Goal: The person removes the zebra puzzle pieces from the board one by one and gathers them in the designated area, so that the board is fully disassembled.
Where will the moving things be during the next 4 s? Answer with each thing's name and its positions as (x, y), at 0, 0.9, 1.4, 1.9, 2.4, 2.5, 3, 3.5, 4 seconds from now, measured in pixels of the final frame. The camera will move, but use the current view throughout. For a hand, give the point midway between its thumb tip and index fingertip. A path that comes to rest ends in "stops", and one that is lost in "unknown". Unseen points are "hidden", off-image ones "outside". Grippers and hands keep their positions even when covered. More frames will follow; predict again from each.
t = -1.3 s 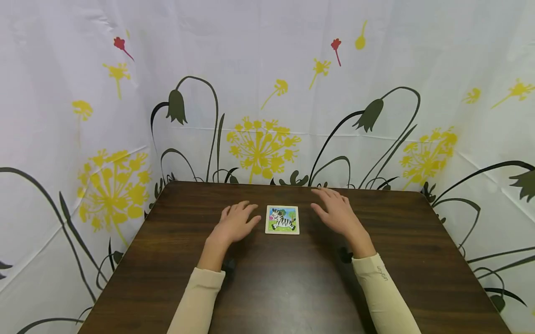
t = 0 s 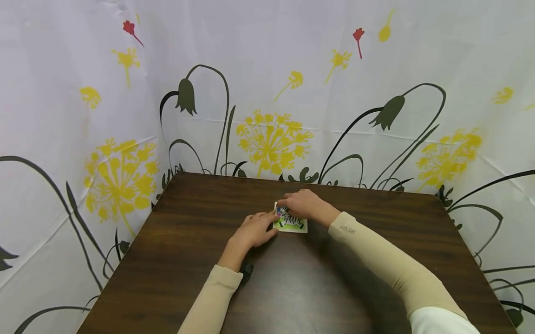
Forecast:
blue corner puzzle piece with zebra ear: hidden (282, 210) (281, 209) (284, 206) (286, 205) (286, 205) (285, 204) (293, 206) (317, 205)
right hand: (272, 208) (271, 205) (272, 203) (276, 202) (271, 206) (271, 207) (272, 206) (283, 206) (305, 206)

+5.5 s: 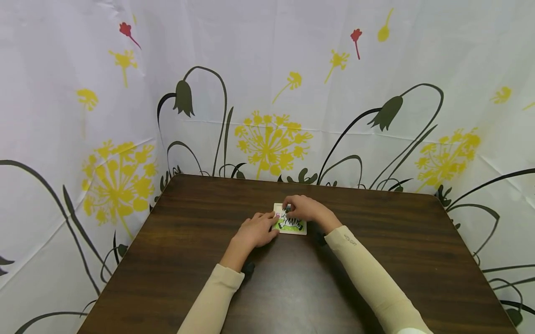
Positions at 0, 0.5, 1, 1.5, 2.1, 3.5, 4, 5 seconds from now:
blue and green edge puzzle piece: (289, 209) (288, 209) (287, 209) (287, 209) (289, 207) (321, 202) (329, 211) (332, 210)
right hand: (274, 211) (275, 211) (274, 212) (274, 210) (276, 206) (308, 200) (316, 209) (321, 204)

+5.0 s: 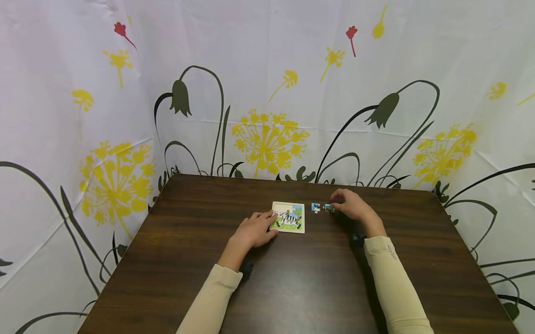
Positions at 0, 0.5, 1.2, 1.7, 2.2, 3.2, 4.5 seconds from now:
sky-blue corner puzzle piece: (298, 209) (298, 209) (297, 208) (298, 208) (299, 208) (341, 204) hidden
right hand: (319, 202) (289, 210) (283, 212) (283, 212) (286, 209) (327, 204) (314, 201)

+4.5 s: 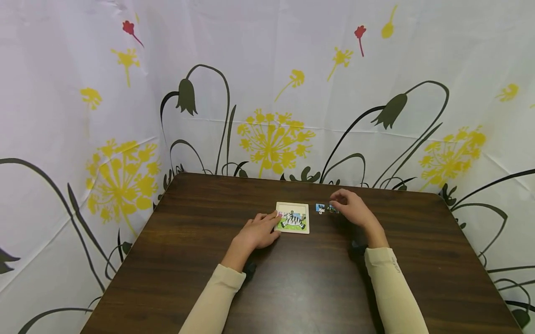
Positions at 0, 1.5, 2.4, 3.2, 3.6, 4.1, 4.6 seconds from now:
puzzle piece with pink zebra muzzle: (282, 215) (282, 215) (283, 214) (285, 212) (289, 213) (314, 215) (320, 220)
right hand: (319, 201) (270, 217) (270, 213) (272, 211) (280, 210) (302, 211) (310, 213)

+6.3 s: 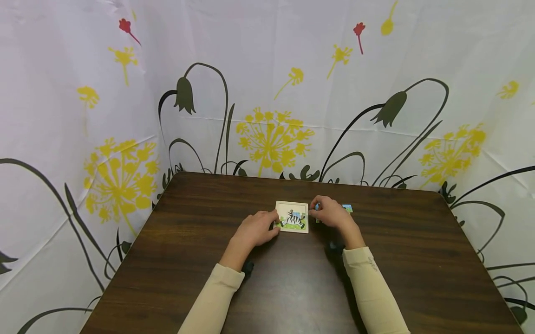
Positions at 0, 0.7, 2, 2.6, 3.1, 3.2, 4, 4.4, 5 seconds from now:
zebra-striped puzzle piece: (292, 216) (292, 216) (292, 215) (294, 215) (292, 214) (292, 214) (325, 211) (335, 217) (336, 219)
right hand: (300, 210) (281, 214) (281, 212) (281, 209) (282, 209) (282, 208) (317, 203) (327, 209) (328, 214)

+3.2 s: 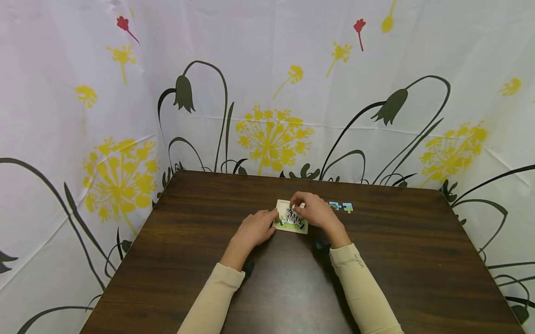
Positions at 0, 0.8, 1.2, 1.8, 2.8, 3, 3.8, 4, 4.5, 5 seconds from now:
zebra-striped puzzle piece: (292, 212) (325, 210) (335, 216) (336, 218) stops
right hand: (282, 207) (317, 202) (327, 208) (328, 213) (320, 208) (309, 207) (286, 216) stops

